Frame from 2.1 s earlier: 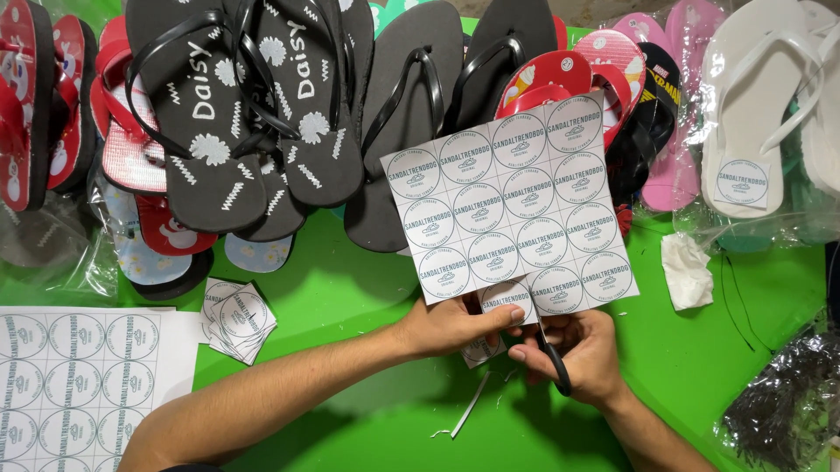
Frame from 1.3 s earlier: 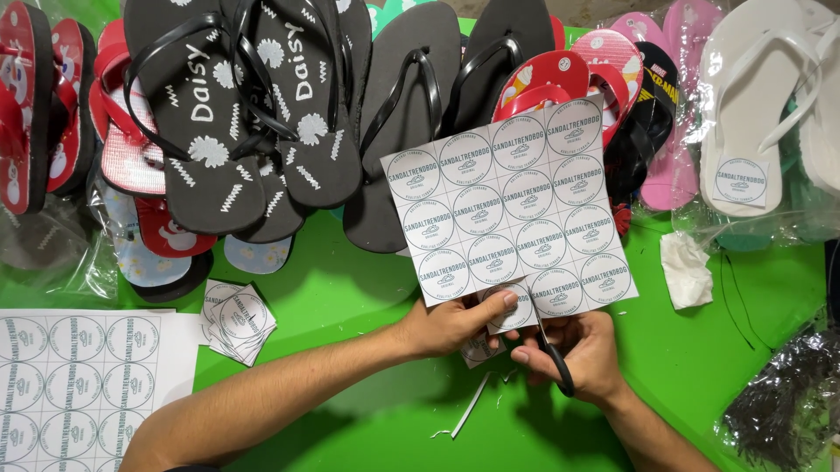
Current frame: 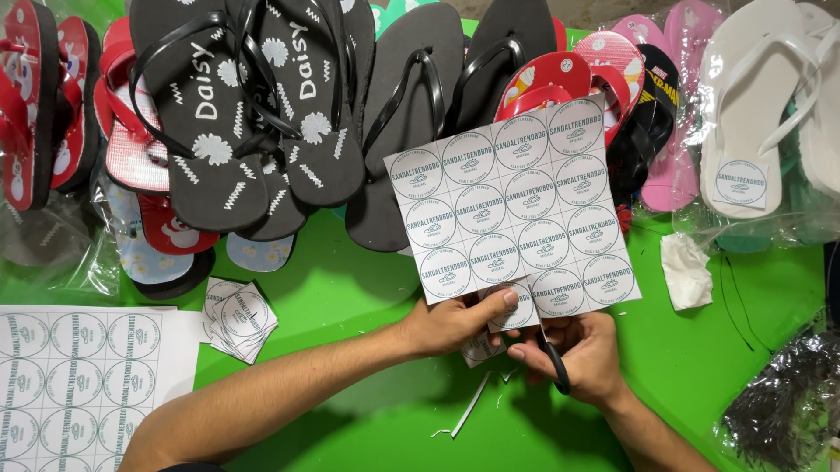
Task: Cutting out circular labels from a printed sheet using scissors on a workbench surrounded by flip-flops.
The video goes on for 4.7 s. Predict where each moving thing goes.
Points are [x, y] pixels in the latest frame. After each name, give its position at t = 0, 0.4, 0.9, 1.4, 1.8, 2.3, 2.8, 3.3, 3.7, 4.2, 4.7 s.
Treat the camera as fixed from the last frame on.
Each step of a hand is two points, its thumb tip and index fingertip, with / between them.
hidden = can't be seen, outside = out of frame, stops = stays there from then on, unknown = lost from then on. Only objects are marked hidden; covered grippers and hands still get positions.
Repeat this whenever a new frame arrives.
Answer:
left hand: [516, 296]/[516, 319] [514, 297]/[518, 311] [517, 298]/[515, 317] [516, 299]/[503, 328] [517, 299]/[506, 324] [517, 300]/[510, 323] [519, 302]/[502, 335] [518, 303]/[505, 332] [518, 302]/[502, 333] [504, 314]/[518, 286] [513, 324]/[527, 300]
right hand: [509, 349]/[519, 337] [509, 352]/[520, 337] [514, 354]/[521, 321] [512, 351]/[518, 331] [511, 352]/[518, 333] [514, 353]/[522, 323] [514, 352]/[522, 322] [514, 353]/[521, 321] [511, 352]/[520, 332] [522, 354]/[534, 305] [518, 356]/[529, 308]

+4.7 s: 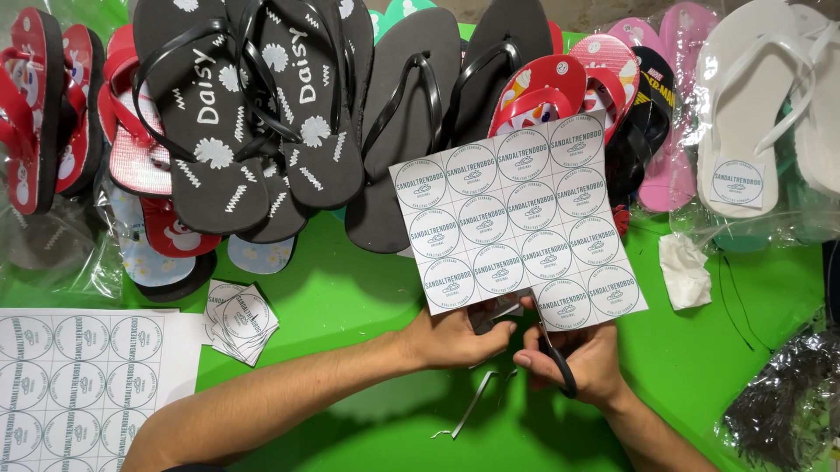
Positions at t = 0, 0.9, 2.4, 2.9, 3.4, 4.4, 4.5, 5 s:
printed sheet of round labels: [514, 220] [483, 215] [445, 204] [438, 193] [445, 196] [453, 202] stops
left hand: [511, 322]/[525, 299] [473, 279]/[500, 312] [496, 292]/[495, 317] [490, 280]/[481, 308] [506, 296]/[500, 305] [509, 301]/[504, 308] stops
right hand: [516, 354]/[527, 307] [507, 373]/[517, 321] [515, 360]/[532, 299] [523, 373]/[518, 324] [515, 362]/[528, 303] [513, 357]/[521, 314] stops

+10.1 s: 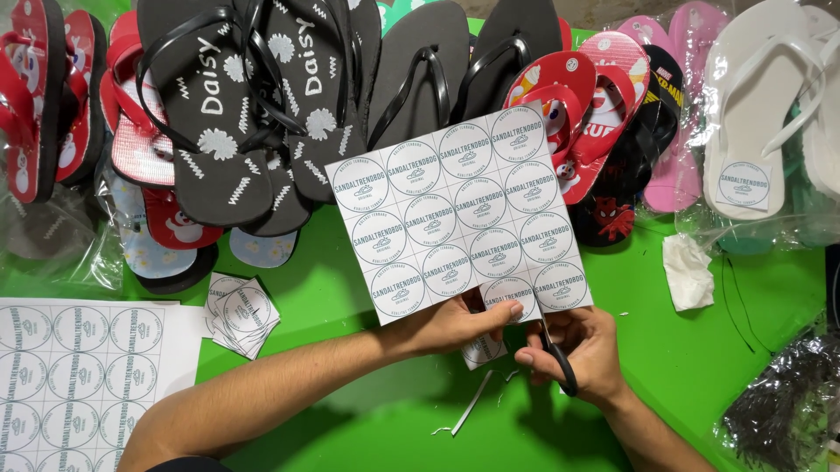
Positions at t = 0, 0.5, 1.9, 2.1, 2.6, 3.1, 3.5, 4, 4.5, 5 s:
left hand: [519, 307]/[508, 320] [521, 315]/[517, 322] [520, 315]/[513, 323] [520, 314]/[512, 321] [512, 294]/[498, 325] [514, 302]/[524, 269] [520, 305]/[497, 338] [517, 304]/[526, 285] stops
right hand: [516, 355]/[524, 315] [517, 356]/[526, 334] [515, 354]/[531, 340] [514, 354]/[528, 335] [513, 352]/[533, 338] [516, 354]/[529, 335] [517, 356]/[527, 323] [516, 356]/[529, 324] [516, 357]/[528, 327] [515, 357]/[529, 332]

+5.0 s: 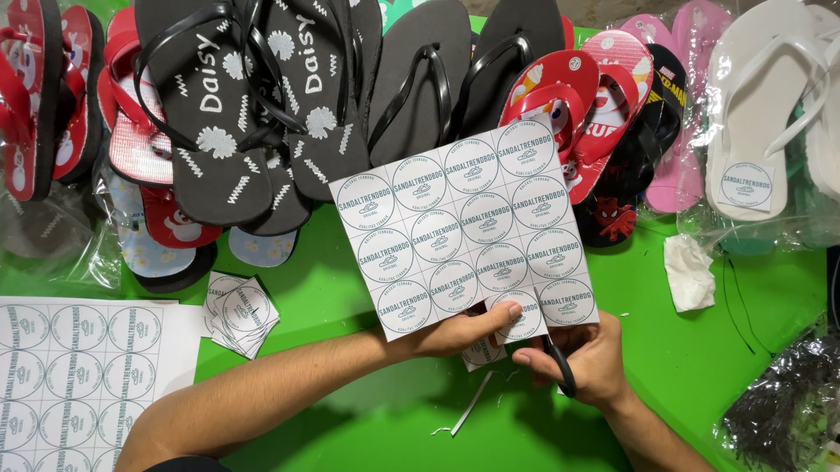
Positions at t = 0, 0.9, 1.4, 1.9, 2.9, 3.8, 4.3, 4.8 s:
printed sheet of round labels: [463, 228] [463, 228] [463, 233] [463, 234] [428, 222] [453, 226] [479, 243] [496, 286]
black-handled scissors: [558, 361] [558, 361] [560, 362] [560, 363] [560, 345] [585, 348] [609, 325] [620, 295]
left hand: [518, 305]/[530, 281] [512, 303]/[523, 264] [514, 305]/[524, 269] [514, 305]/[524, 271] [497, 285]/[500, 311] [389, 216]/[414, 237] [425, 222]/[478, 259] [428, 196]/[505, 233]
right hand: [515, 356]/[530, 331] [515, 356]/[529, 331] [518, 357]/[530, 329] [515, 357]/[534, 337] [526, 357]/[537, 313] [564, 371]/[565, 295] [587, 339]/[586, 278] [606, 303]/[589, 270]

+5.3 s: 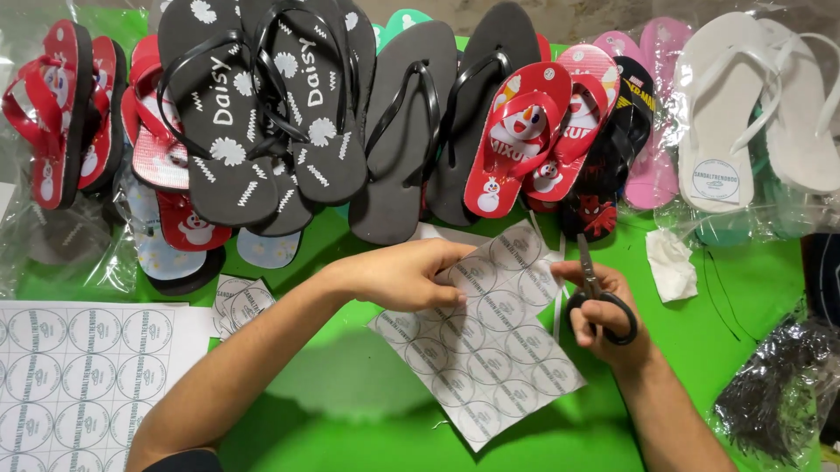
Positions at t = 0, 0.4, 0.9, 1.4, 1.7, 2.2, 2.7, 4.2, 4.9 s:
black-handled scissors: [596, 298] [593, 303] [577, 342] [566, 342] [565, 344] [561, 345] stops
left hand: [463, 304]/[486, 293] [487, 317]/[485, 306] [479, 292]/[480, 288] [472, 292]/[468, 296] [474, 291]/[464, 297] [475, 296]/[463, 304] [474, 293]/[463, 300] [479, 294]/[463, 303] [479, 291]/[472, 299]
right hand: [588, 309]/[561, 269] [571, 320]/[568, 286] [562, 366]/[559, 341] [541, 361]/[545, 337] [534, 356]/[537, 335] [525, 354]/[526, 333] [522, 355]/[523, 333] [527, 359]/[534, 323] [525, 358]/[536, 329]

